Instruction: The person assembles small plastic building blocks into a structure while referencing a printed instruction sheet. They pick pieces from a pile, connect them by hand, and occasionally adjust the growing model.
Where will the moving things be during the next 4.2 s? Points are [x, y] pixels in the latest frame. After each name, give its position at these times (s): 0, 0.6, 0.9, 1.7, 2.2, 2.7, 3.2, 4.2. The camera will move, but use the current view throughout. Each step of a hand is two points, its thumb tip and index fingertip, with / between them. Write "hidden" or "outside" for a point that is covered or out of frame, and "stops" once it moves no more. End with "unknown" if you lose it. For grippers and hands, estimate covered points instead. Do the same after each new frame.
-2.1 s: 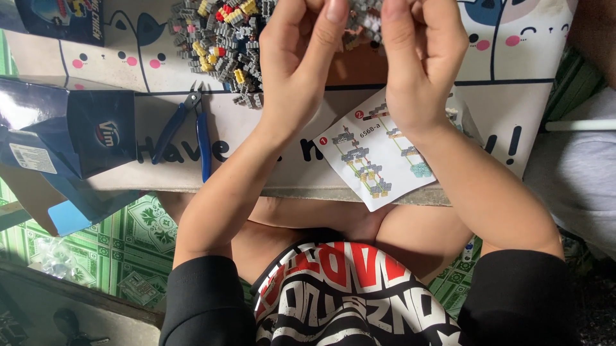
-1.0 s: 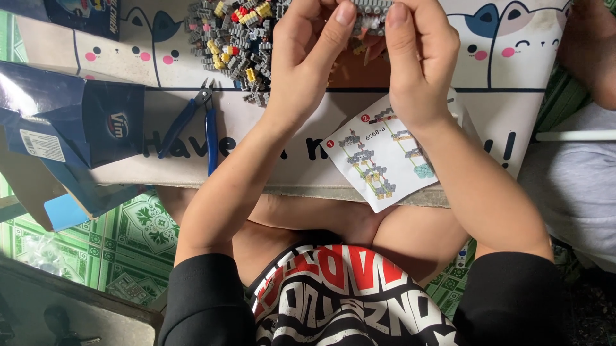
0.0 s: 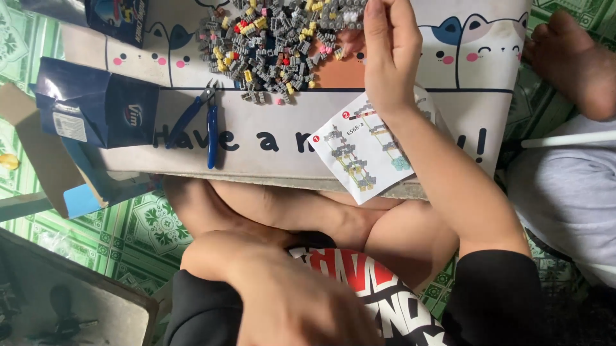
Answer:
grey building-block model: [354, 13] outside outside outside [352, 1] [348, 2] outside [336, 3]
left hand: [327, 182]/[339, 160] [315, 146]/[323, 119] [299, 3]/outside [296, 14]/[297, 0] [301, 18]/[304, 10] [305, 8]/outside [307, 14]/[310, 4] [307, 13]/[304, 3]
right hand: [372, 8]/outside outside [370, 7]/outside [369, 2]/outside [350, 20]/outside [347, 23]/outside [346, 30]/outside [355, 13]/[358, 2]

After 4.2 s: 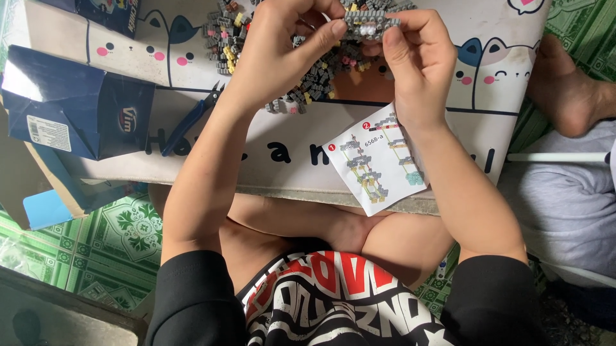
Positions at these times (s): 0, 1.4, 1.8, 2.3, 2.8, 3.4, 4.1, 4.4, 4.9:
grey building-block model: [371, 23] [396, 22] [391, 25] [385, 30] [375, 30] [377, 31] [373, 36] [373, 38] [372, 45]
small grey building block: hidden hidden hidden [348, 35] [339, 21] [344, 31] [345, 32] [345, 33] [347, 39]
left hand: [342, 29]/[340, 19] [314, 84]/[309, 78] [316, 88]/[311, 84] [341, 37]/[344, 31] [332, 33]/[335, 12] [339, 39]/[344, 24] [340, 41]/[343, 26] [341, 44]/[343, 29] [344, 47]/[345, 34]
right hand: [388, 35]/[389, 24] [389, 36]/[393, 23] [384, 38]/[384, 22] [379, 42]/[389, 18] [366, 52]/[377, 4] [364, 50]/[381, 8] [363, 56]/[378, 18] [362, 57]/[378, 15] [362, 56]/[373, 29]

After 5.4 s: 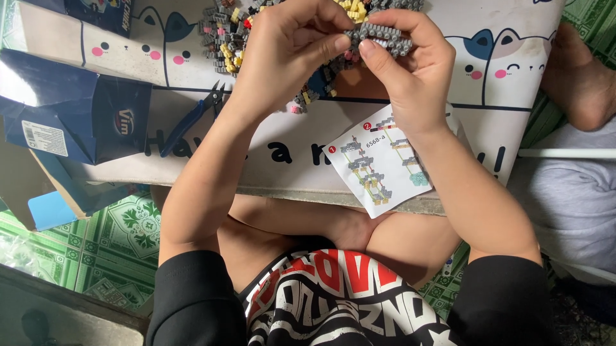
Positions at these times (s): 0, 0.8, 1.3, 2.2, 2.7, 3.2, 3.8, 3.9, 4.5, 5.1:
grey building-block model: [381, 38] [381, 43] [381, 44] [384, 30] [370, 8] outside outside outside [369, 8] [363, 14]
left hand: [348, 45]/[350, 31] [346, 48]/[348, 32] [347, 46]/[347, 28] [349, 52]/[365, 19] [338, 27]/[334, 1] [349, 38]/outside [348, 35]/outside [350, 36]/outside [342, 31]/outside [337, 34]/outside
right hand: [365, 51]/[375, 22] [366, 49]/[375, 30] [365, 52]/[373, 35] [384, 35]/[390, 15] [402, 36]/outside [394, 22]/outside [394, 32]/outside [395, 32]/outside [390, 34]/[400, 6] [383, 36]/[395, 17]

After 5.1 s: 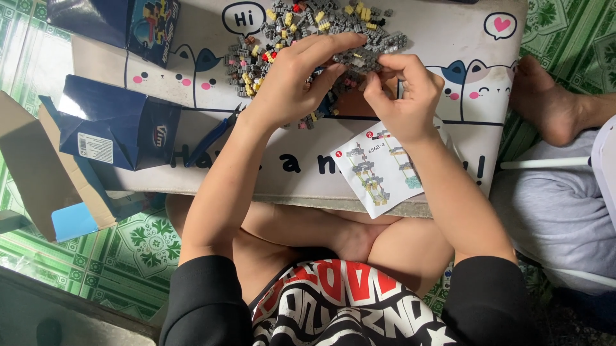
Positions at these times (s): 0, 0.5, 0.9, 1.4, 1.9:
right hand: [374, 74]/[382, 61] [372, 73]/[378, 58] [370, 75]/[379, 60] [373, 78]/[379, 61] [371, 83]/[369, 42]

